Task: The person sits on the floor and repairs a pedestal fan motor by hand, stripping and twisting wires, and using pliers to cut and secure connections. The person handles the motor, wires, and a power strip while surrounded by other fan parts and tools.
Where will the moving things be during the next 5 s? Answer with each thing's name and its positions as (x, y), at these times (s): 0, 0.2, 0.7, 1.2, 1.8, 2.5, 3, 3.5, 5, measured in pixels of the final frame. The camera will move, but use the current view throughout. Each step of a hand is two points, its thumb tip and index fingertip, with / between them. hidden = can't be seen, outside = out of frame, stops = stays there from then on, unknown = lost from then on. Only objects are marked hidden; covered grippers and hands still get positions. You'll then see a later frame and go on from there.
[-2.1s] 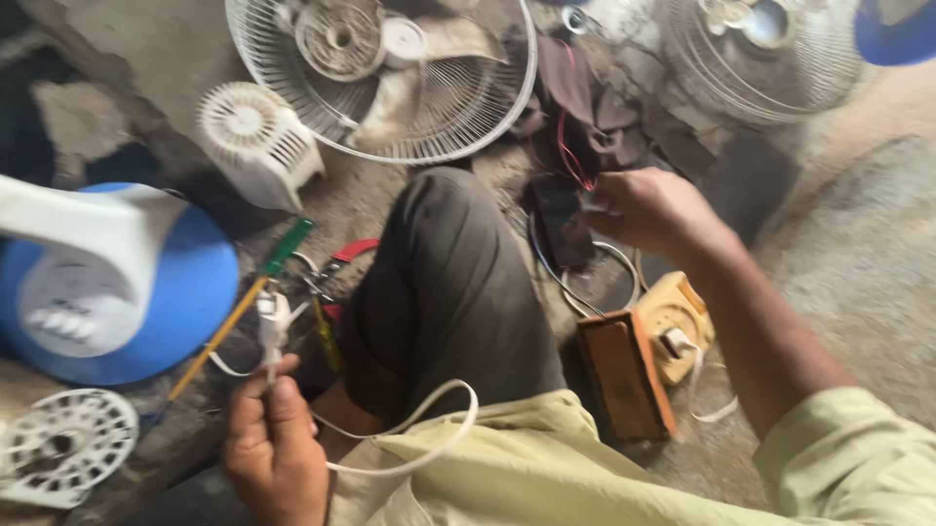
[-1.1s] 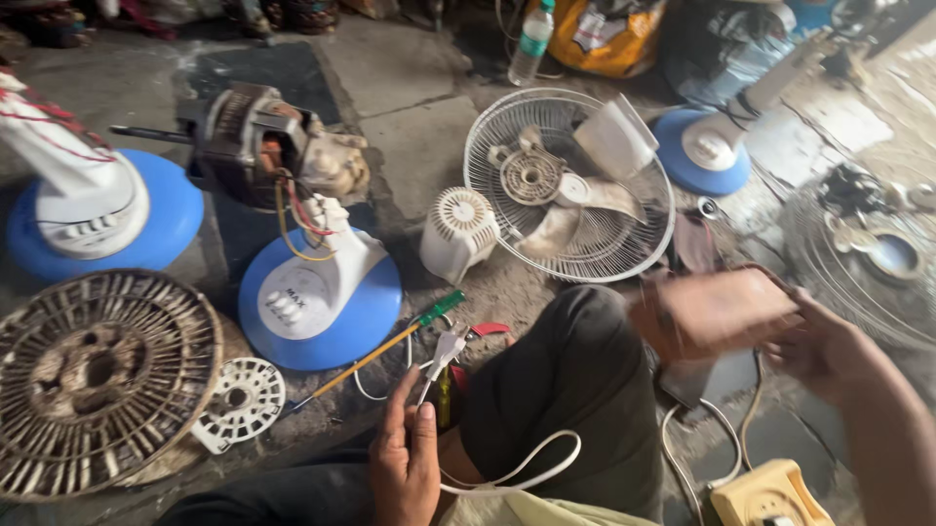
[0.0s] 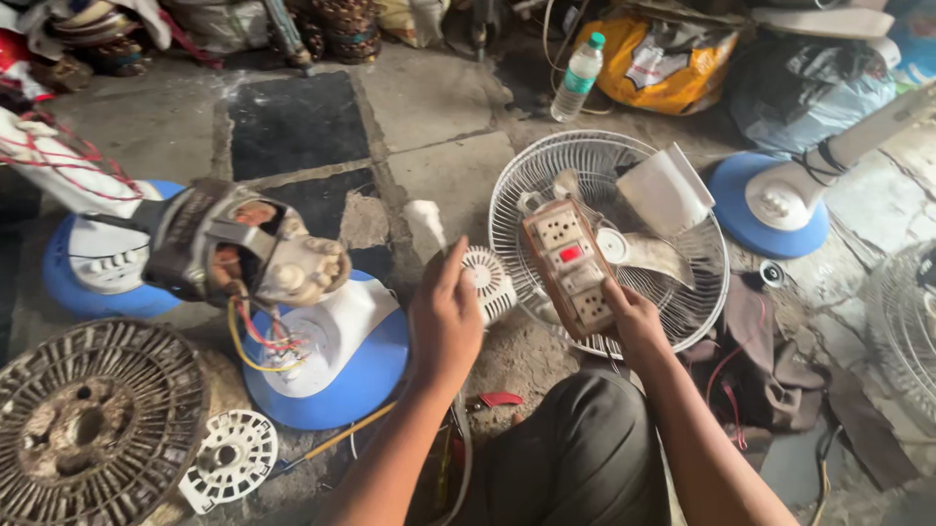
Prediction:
wooden power strip with red indicator: (572, 267) (552, 281) (559, 288) stops
white plug with cord: (426, 228) (469, 277) (607, 288) (595, 284) (615, 310) (613, 313) (615, 302) (600, 304) (600, 304)
blue-based fan with exposed motor and shaft: (325, 310) (325, 310) (325, 310) (325, 310) (325, 310) (325, 310) (325, 310) (325, 310) (348, 298)
left hand: (464, 279)/(461, 244) (473, 343)/(481, 300) (564, 400)/(560, 349) (403, 483)/(399, 444) (330, 407)/(279, 356) (335, 405)/(288, 361) (331, 405)/(291, 362) (324, 403)/(281, 360) (324, 360)/(266, 353)
right hand: (609, 283)/(598, 287) (592, 280)/(591, 293) (599, 296)/(602, 269) (593, 291)/(596, 281) (600, 312)/(606, 297) (608, 311)/(606, 292) (605, 309)/(613, 281) (405, 386)/(409, 330) (319, 323)/(342, 301)

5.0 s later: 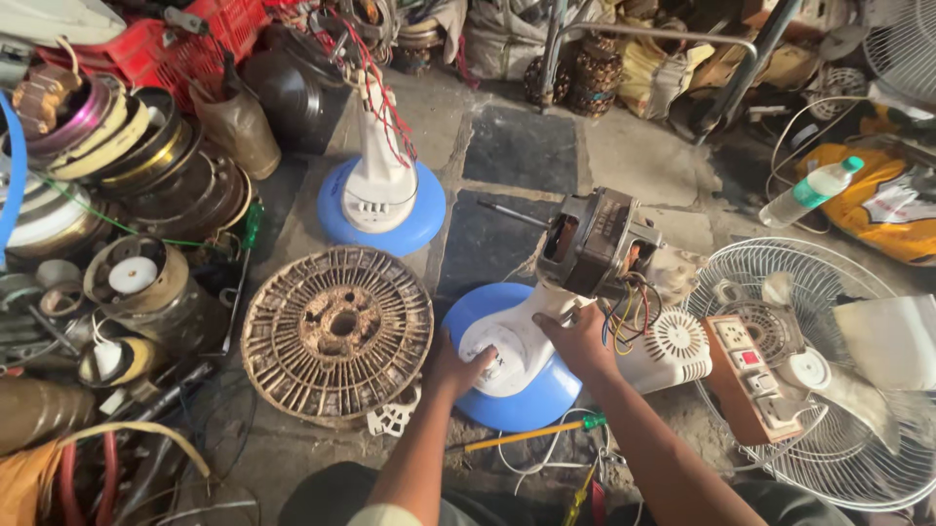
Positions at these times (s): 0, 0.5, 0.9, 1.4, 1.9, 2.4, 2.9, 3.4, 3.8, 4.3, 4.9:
white plug with cord: (787, 412) (787, 412) (787, 412) (787, 412) (787, 412) (787, 412) (787, 412) (787, 412) (787, 412) (810, 401) hidden
left hand: (493, 353)/(440, 326) (486, 364)/(476, 337) (498, 385)/(477, 337) (495, 390)/(472, 339) (497, 388)/(473, 338) (497, 386)/(474, 336) (497, 386)/(473, 335) (501, 385)/(475, 336) (502, 390)/(474, 340) (504, 386)/(484, 344) (499, 400)/(491, 375)
right hand: (536, 320)/(553, 309) (538, 317)/(556, 303) (539, 319)/(563, 303) (541, 392)/(561, 346) (536, 398)/(558, 345) (537, 400)/(558, 344) (536, 401)/(559, 344) (606, 390)/(604, 366) (848, 409)/(863, 400) (819, 397)/(840, 389) (814, 404)/(819, 398)

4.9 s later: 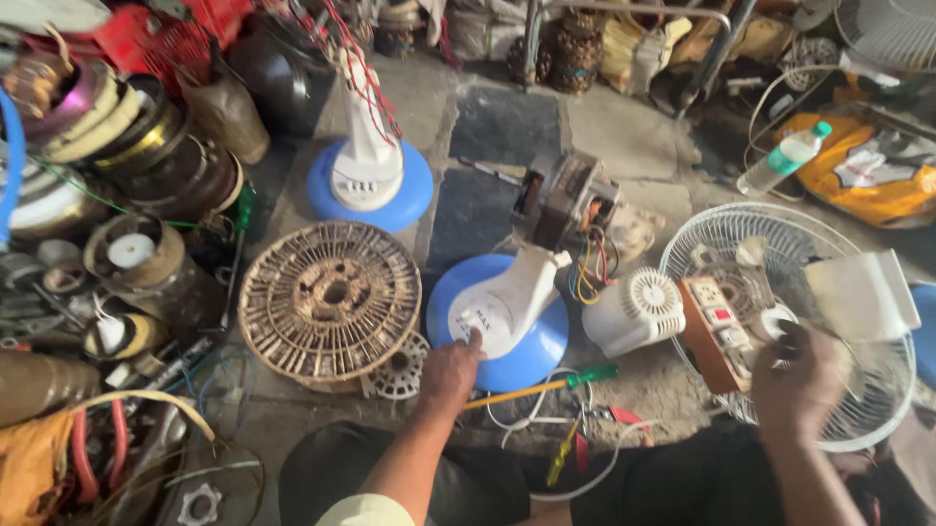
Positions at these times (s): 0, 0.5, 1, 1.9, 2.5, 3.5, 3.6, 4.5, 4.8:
white plug with cord: hidden hidden (725, 348) hidden hidden (755, 358) (756, 360) (774, 370) (757, 356)
blue-based fan with exposed motor and shaft: (532, 273) (530, 299) (536, 256) (535, 266) (532, 264) (530, 272) stops
left hand: (483, 354)/(475, 331) (465, 375)/(474, 350) (479, 354)/(431, 303) (484, 358)/(438, 306) (481, 357)/(459, 297) (481, 360)/(469, 318) (478, 359)/(466, 316) (483, 314)/(426, 283) (481, 319)/(428, 294)
right hand: (773, 345)/(778, 338) (535, 397)/(540, 376) (462, 325)/(489, 323) (463, 330)/(488, 315) (483, 354)/(503, 330) (738, 349)/(755, 343) (738, 349)/(759, 340) (755, 359)/(767, 360) (741, 358)/(762, 350)

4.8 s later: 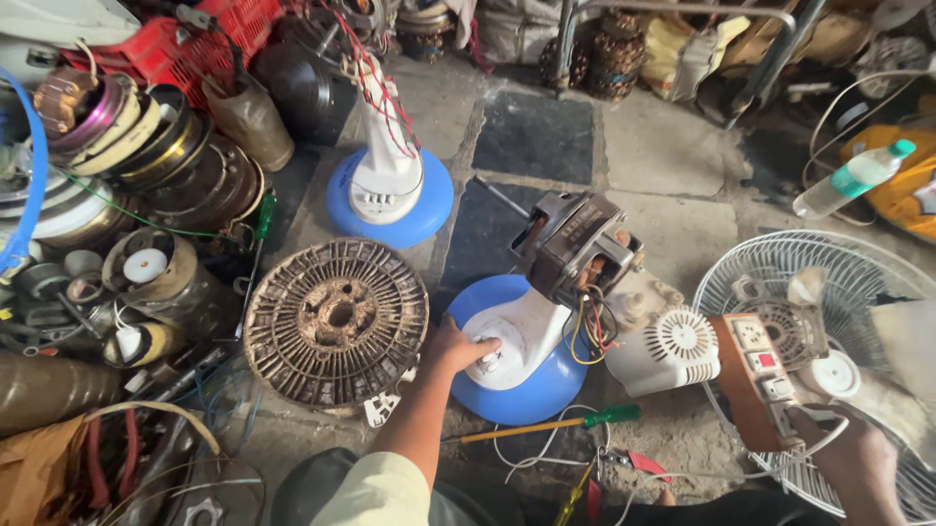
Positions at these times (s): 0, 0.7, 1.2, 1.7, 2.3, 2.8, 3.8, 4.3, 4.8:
white plug with cord: (813, 413) (835, 412) (838, 408) (839, 405) (844, 406) (844, 408) (846, 405) (692, 440) (592, 488)
left hand: (497, 348)/(446, 316) (503, 395)/(450, 330) (500, 397)/(447, 331) (498, 397)/(445, 329) (498, 396)/(445, 329) (498, 396)/(444, 328) (499, 393)/(446, 326) (503, 396)/(469, 347) (488, 428)/(481, 401)
right hand: (792, 415)/(819, 408) (806, 405)/(828, 404) (809, 400)/(834, 407) (807, 398)/(833, 410) (812, 401)/(835, 417) (811, 401)/(835, 413) (815, 398)/(829, 414) (679, 449)/(681, 423) (596, 490)/(595, 465)

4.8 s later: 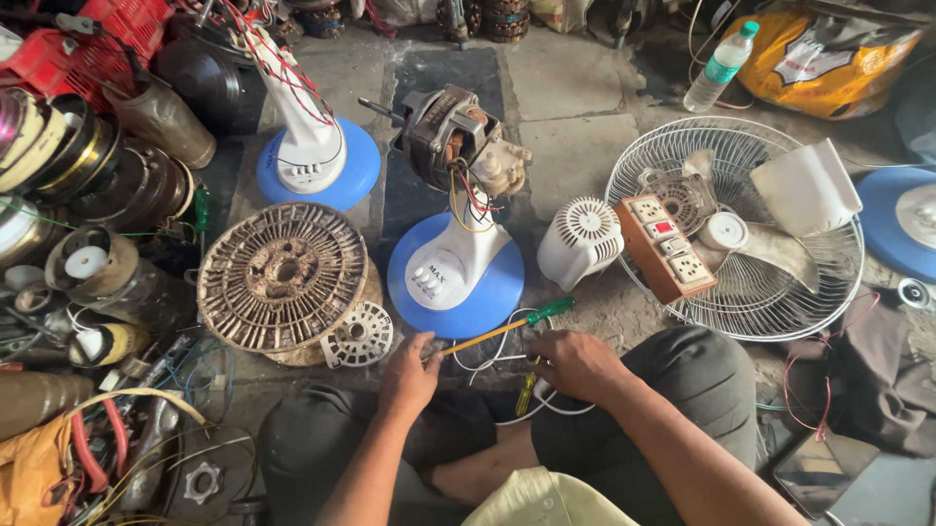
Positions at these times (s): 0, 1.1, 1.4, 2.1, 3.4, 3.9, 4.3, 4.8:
white plug with cord: (544, 386) (528, 357) stops
blue-based fan with exposed motor and shaft: (471, 234) (471, 234) (471, 234) (479, 205) (468, 194) (459, 183) (485, 168) (495, 135)
left hand: (440, 354)/(430, 333) (492, 362)/(489, 348) (402, 202)/(389, 161) (409, 175)/(394, 173) (397, 162)/(385, 154) (444, 240)/(439, 217) (492, 207)/(496, 189) (519, 160)/(528, 115)
right hand: (535, 372)/(532, 354) (517, 433)/(508, 427) (529, 419)/(516, 405) (535, 419)/(537, 409) (525, 411)/(517, 397) (552, 173)/(553, 163) (524, 169)/(527, 153) (526, 153)/(523, 156)

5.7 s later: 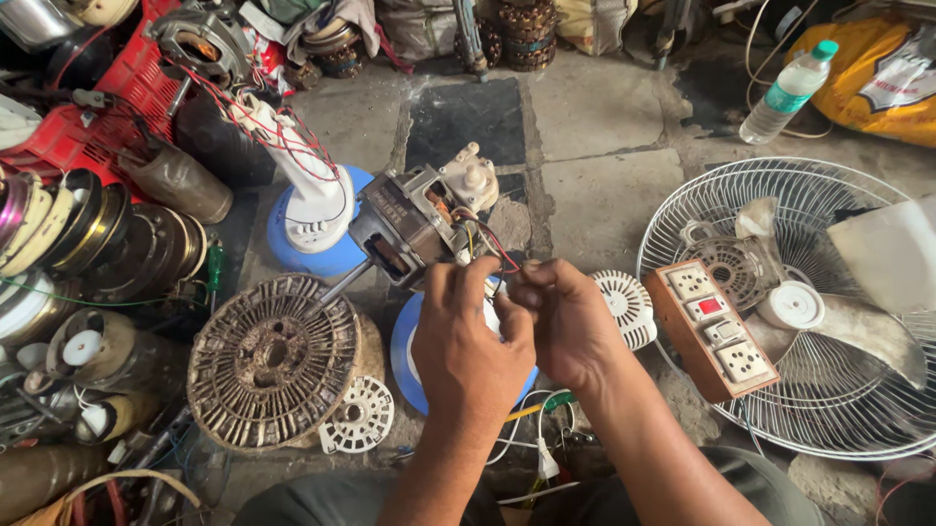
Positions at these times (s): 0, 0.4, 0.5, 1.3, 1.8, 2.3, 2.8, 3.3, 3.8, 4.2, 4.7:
left hand: (509, 305)/(492, 263) (513, 293)/(496, 276) (509, 298)/(495, 275) (507, 305)/(500, 283) (501, 306)/(497, 288) (503, 307)/(496, 285) (505, 308)/(500, 288) (498, 306)/(489, 288) (479, 305)/(471, 289) stops
right hand: (536, 268)/(532, 279) (546, 269)/(545, 245) (540, 274)/(538, 252) (522, 285)/(530, 281) (527, 283)/(538, 265) (522, 281)/(524, 280) (518, 287)/(520, 281) (510, 297)/(512, 284) (504, 306)/(501, 293) (496, 306)/(503, 297) (508, 301)/(505, 292)

